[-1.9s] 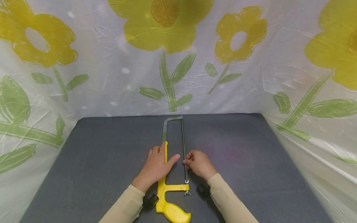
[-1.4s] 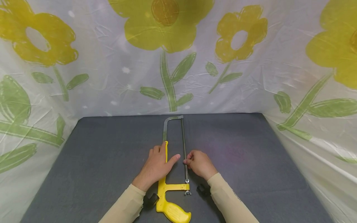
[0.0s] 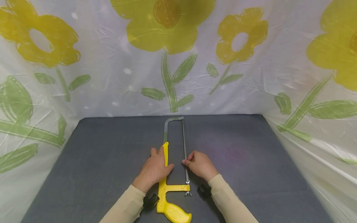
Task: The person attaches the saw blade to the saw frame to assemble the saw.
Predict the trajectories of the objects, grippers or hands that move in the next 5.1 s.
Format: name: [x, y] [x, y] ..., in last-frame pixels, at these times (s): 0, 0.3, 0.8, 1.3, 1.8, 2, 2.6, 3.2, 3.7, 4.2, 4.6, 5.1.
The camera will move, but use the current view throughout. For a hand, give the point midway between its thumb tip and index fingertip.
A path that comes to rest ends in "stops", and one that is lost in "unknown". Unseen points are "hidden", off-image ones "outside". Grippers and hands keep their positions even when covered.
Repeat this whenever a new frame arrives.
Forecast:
right hand: [183, 162] [182, 163] [187, 171] [184, 193] stops

